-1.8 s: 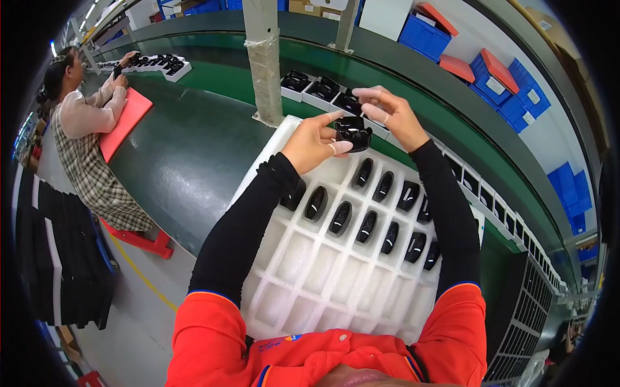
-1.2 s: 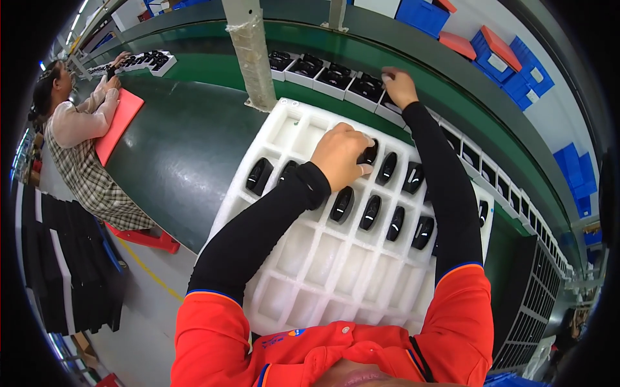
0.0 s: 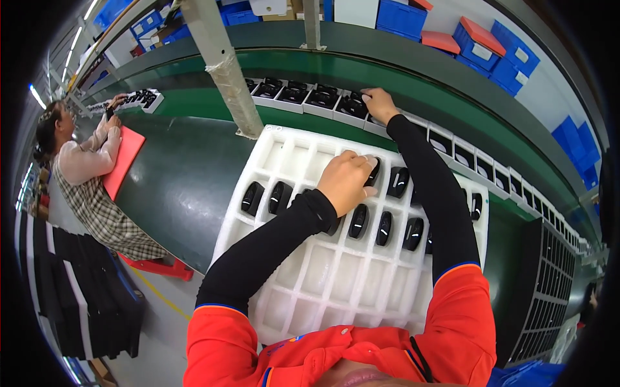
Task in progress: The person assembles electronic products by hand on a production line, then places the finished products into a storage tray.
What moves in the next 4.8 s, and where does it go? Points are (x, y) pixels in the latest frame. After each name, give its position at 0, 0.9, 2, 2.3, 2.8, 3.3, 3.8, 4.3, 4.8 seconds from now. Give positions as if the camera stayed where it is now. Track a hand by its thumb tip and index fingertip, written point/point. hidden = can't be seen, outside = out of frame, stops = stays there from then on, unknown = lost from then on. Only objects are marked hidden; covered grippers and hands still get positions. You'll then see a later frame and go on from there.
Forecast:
glossy black earbud case: (371, 170) (326, 123) (344, 106) (344, 106) (344, 106) hidden hidden hidden hidden
glossy black earbud case: (252, 198) hidden (282, 155) (286, 160) (356, 108) (343, 109) (343, 109) hidden hidden
glossy black earbud case: (280, 197) (280, 197) (280, 197) (280, 197) (280, 194) (286, 165) (359, 97) hidden hidden
glossy black earbud case: (303, 206) (303, 206) (303, 206) (303, 206) (303, 206) (303, 206) (309, 206) (300, 169) (302, 155)
left hand: (372, 191)/(374, 169) (316, 143)/(304, 103) (284, 171)/(268, 137) (287, 176)/(272, 136) (273, 207)/(278, 180) (281, 178)/(271, 142) (300, 225)/(308, 194) (291, 180)/(288, 148) (300, 188)/(283, 147)
right hand: (362, 96)/(362, 91) (328, 110)/(322, 108) (291, 135)/(297, 132) (288, 143)/(283, 134) (365, 98)/(363, 93) (293, 163)/(285, 158) (365, 92)/(358, 85) (319, 106)/(318, 99) (304, 138)/(298, 132)

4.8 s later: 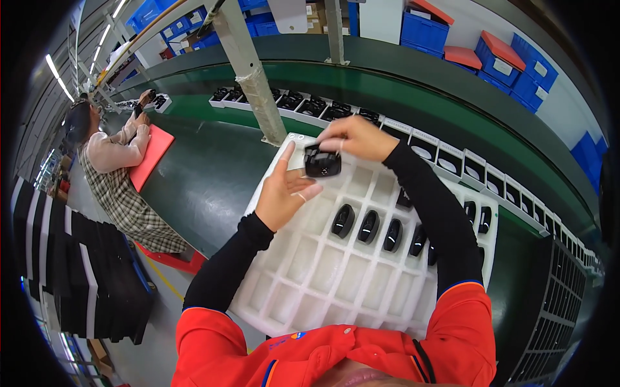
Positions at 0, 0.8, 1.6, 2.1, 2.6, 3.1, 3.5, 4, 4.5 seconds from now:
glossy black earbud case: (343, 221) (335, 161) (395, 130) hidden hidden hidden hidden hidden hidden
glossy black earbud case: (368, 226) (368, 226) (376, 223) (360, 135) (368, 132) (392, 135) stops
glossy black earbud case: (403, 198) (403, 198) (403, 198) (403, 198) (403, 198) (411, 178) (368, 131) (399, 128) (404, 135)
glossy black earbud case: (392, 235) (392, 235) (392, 235) (392, 235) (392, 235) (392, 235) (392, 235) (392, 235) (394, 163)
left hand: (319, 190)/(305, 152) (328, 174)/(323, 141) (366, 238)/(376, 214) (353, 143)/(341, 119) (356, 158)/(347, 124) (405, 189)/(405, 167) (362, 141)/(349, 118) (391, 208)/(397, 182) (384, 175)/(392, 144)
right hand: (325, 145)/(320, 139) (328, 138)/(327, 135) (396, 122)/(396, 121) (349, 116)/(354, 122) (368, 120)/(366, 115) (384, 109)/(385, 107) (364, 111)/(371, 114) (398, 113)/(399, 112) (377, 100)/(374, 102)

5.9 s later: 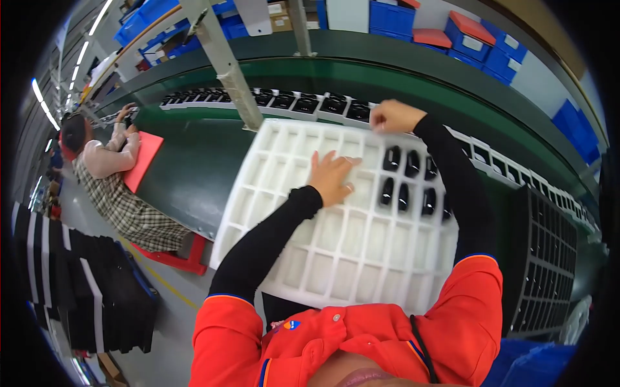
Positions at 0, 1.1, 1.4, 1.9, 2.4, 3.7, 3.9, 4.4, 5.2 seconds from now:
white foam tray: (329, 211) (308, 205) stops
glossy black earbud case: (391, 158) (378, 123) (386, 112) (393, 103) (385, 107) (391, 107) (388, 108) hidden hidden
glossy black earbud case: (412, 163) (412, 163) (394, 159) (407, 120) (404, 130) (398, 156) (386, 164) (385, 163) (380, 163)
left hand: (347, 188)/(357, 161) (378, 134)/(366, 104) (373, 151)/(369, 124) (375, 125)/(377, 109) (386, 137)/(374, 114) (387, 160)/(391, 143) (384, 165)/(388, 157) (381, 163)/(384, 156) (389, 162)/(391, 158)
right hand: (379, 133)/(378, 127) (378, 119)/(377, 115) (387, 104)/(383, 99) (395, 98)/(398, 87) (388, 95)/(387, 91) (393, 91)/(392, 91) (390, 99)/(389, 96) (361, 108)/(357, 105) (332, 100)/(331, 95)

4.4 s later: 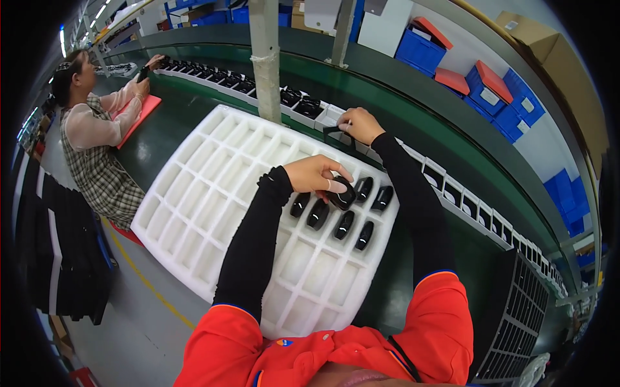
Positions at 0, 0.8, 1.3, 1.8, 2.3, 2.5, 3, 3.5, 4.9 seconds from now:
glossy black earbud case: (340, 193) (341, 192) (315, 136) (305, 127) (310, 100) (302, 101) (310, 111) hidden hidden
glossy black earbud case: (300, 204) (300, 204) (300, 204) (300, 204) (303, 200) (299, 196) (291, 162) (333, 113) hidden
glossy black earbud case: (318, 214) (318, 214) (318, 214) (318, 214) (318, 214) (318, 214) (318, 214) (316, 211) (337, 122)
left hand: (342, 190)/(349, 183) (350, 191)/(355, 187) (318, 135)/(319, 125) (302, 137)/(291, 111) (293, 221)/(308, 195) (294, 211)/(304, 182) (287, 168)/(280, 142) (311, 229)/(323, 205) (358, 200)/(365, 180)
right hand: (343, 127)/(341, 123) (317, 112)/(318, 107) (310, 102)/(306, 100) (306, 108)/(300, 107) (312, 94)/(313, 90) (309, 93)/(311, 89) (295, 152)/(288, 145) (338, 103)/(339, 103) (340, 115)/(342, 112)

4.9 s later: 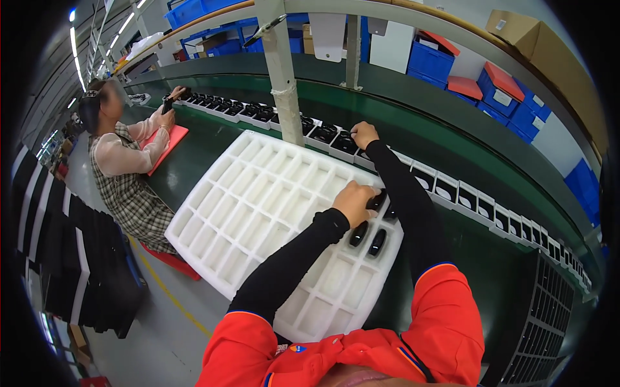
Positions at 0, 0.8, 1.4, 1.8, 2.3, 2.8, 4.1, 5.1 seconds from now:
glossy black earbud case: (376, 200) (350, 164) (348, 142) hidden hidden hidden hidden hidden
glossy black earbud case: (358, 233) (358, 233) (364, 234) (357, 178) (390, 188) (358, 145) hidden hidden
glossy black earbud case: (390, 212) (390, 212) (390, 212) (390, 212) (390, 212) (403, 222) (391, 168) (373, 152)
glossy black earbud case: (377, 242) (377, 242) (377, 242) (377, 242) (377, 242) (377, 242) (377, 242) (383, 204)
left hand: (371, 212)/(377, 193) (342, 177)/(337, 153) (351, 246)/(365, 224) (348, 184)/(342, 161) (378, 198)/(379, 166) (401, 232)/(404, 214) (373, 239)/(380, 212) (386, 218)/(372, 187)
right hand: (351, 135)/(353, 131) (348, 150)/(344, 151) (353, 134)/(353, 133) (354, 160)/(352, 163) (389, 167)/(384, 161) (358, 134)/(359, 135) (391, 155)/(392, 157) (388, 201)/(388, 198)

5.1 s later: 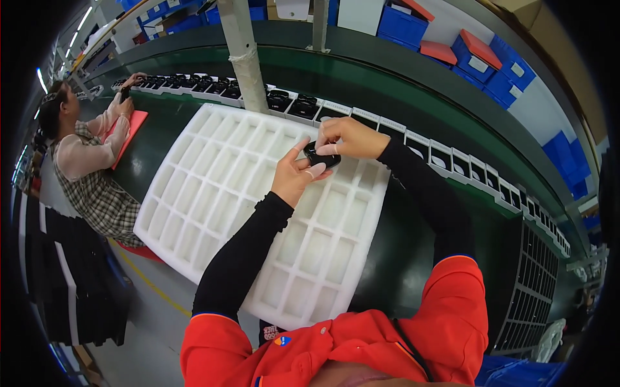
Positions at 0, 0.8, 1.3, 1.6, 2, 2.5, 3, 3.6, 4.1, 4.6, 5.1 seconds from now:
white foam tray: (266, 208) (266, 208) (258, 204) (233, 190) (85, 245) hidden (28, 249) hidden hidden hidden hidden
black foam tray of cases: (525, 290) (525, 290) (525, 290) hidden hidden hidden hidden (381, 240) (356, 219) (350, 213) (340, 214)
glossy black earbud case: (323, 154) (318, 108) hidden hidden hidden hidden hidden hidden hidden hidden hidden
row of small white boxes: (460, 166) (460, 166) (460, 166) (460, 166) (460, 166) (460, 166) (460, 166) (460, 166) (460, 166) (436, 120) (459, 131)
left hand: (320, 165)/(309, 139) (323, 175)/(309, 145) (289, 184)/(280, 157) (239, 310)/(191, 304) (169, 332)/(149, 336) unknown
right hand: (322, 149)/(323, 147) (323, 97)/(323, 96) (374, 154)/(374, 148) (384, 131)/(383, 129) (186, 111)/(173, 97) (428, 107)/(428, 98) (478, 214)/(492, 197) (349, 196)/(373, 195) (229, 175)/(234, 165) (277, 93)/(285, 87) (328, 90)/(333, 86)

